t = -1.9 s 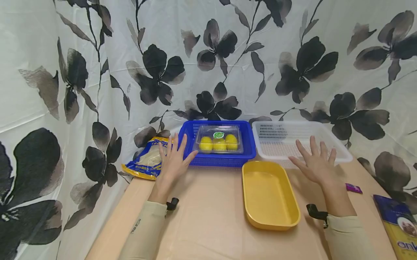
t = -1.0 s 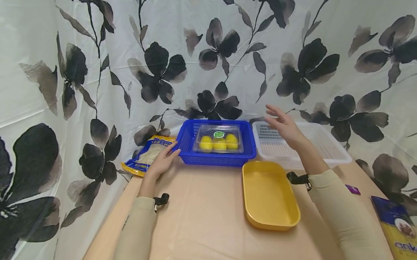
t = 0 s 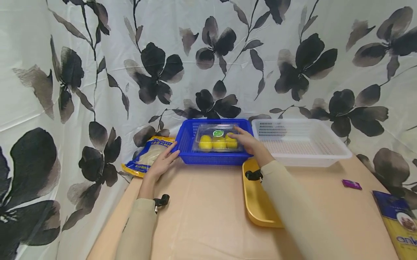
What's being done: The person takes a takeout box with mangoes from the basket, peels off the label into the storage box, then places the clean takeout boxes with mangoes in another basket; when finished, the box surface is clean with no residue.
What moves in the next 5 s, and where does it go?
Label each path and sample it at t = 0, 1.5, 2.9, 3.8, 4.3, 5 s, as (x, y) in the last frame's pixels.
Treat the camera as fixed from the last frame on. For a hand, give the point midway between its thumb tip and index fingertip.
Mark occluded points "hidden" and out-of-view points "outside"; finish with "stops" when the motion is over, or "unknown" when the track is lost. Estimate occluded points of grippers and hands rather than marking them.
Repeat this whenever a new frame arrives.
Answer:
clear plastic box of mangoes: (219, 139) (212, 142) (217, 121) (225, 143) (223, 154) (218, 168)
round green sticker label: (218, 134) (212, 135) (219, 114) (227, 135) (224, 146) (219, 158)
right hand: (230, 130) (228, 134) (235, 116) (247, 138) (245, 148) (240, 159)

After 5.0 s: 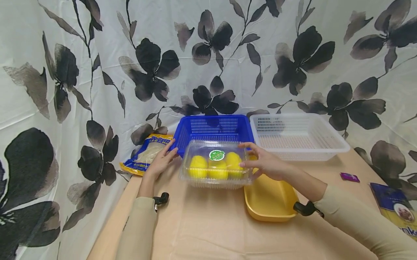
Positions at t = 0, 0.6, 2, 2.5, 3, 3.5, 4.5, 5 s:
clear plastic box of mangoes: (216, 165) (210, 175) (208, 178) stops
round green sticker label: (217, 155) (209, 166) (206, 171) stops
left hand: (173, 144) (173, 144) (174, 143) (173, 143) (173, 143) (173, 144) (176, 161) (183, 165)
right hand: (238, 156) (230, 165) (225, 172) (225, 171) (224, 170) (226, 173) (219, 154) (208, 159)

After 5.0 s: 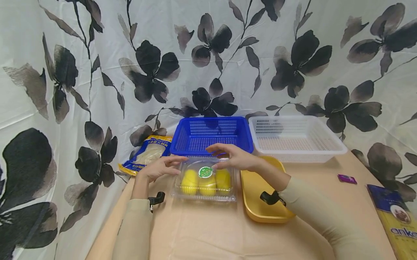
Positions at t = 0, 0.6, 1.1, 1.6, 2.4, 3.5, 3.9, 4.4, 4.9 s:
right hand: (208, 160) (201, 170) (203, 172) stops

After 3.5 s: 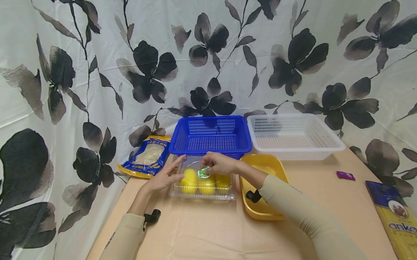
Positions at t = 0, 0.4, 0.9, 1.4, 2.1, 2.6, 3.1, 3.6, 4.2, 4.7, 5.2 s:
round green sticker label: (204, 173) (204, 172) (204, 173) (204, 172) (206, 168) (205, 167) (214, 163) (245, 151) (260, 166) (260, 175) (261, 179)
right hand: (201, 173) (201, 172) (201, 171) (200, 173) (199, 171) (200, 165) (210, 161) (243, 152) (259, 168) (259, 177) (258, 180)

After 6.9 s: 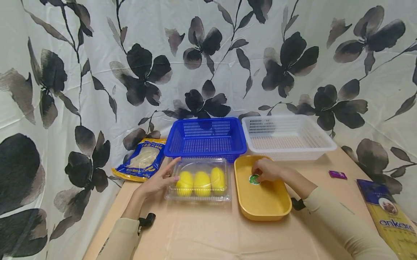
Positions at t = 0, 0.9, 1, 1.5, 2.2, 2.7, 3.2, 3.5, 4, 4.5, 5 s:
clear plastic box of mangoes: (201, 180) (201, 180) (201, 180) (201, 180) (201, 180) (201, 180) (198, 181) (194, 182) (196, 160) (220, 133) (250, 119)
left hand: (178, 168) (177, 168) (177, 168) (178, 168) (178, 168) (178, 170) (176, 170) (171, 169) (167, 154) (191, 128) (224, 115)
right hand: (255, 180) (256, 179) (256, 179) (256, 180) (256, 164) (297, 135) (317, 142) (315, 142) (324, 143) stops

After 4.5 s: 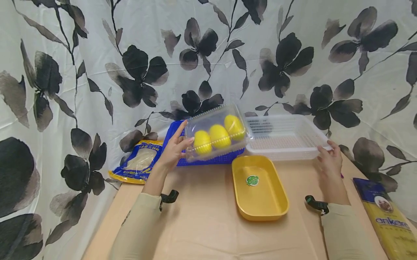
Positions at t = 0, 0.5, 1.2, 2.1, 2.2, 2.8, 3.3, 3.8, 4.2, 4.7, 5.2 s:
clear plastic box of mangoes: (217, 134) (247, 120) (270, 118) (277, 129) (279, 129) (281, 133) (279, 136) stops
left hand: (188, 129) (221, 116) (247, 116) (260, 126) (260, 126) (263, 127) (265, 133) (265, 131) (264, 131) (264, 136) (260, 133)

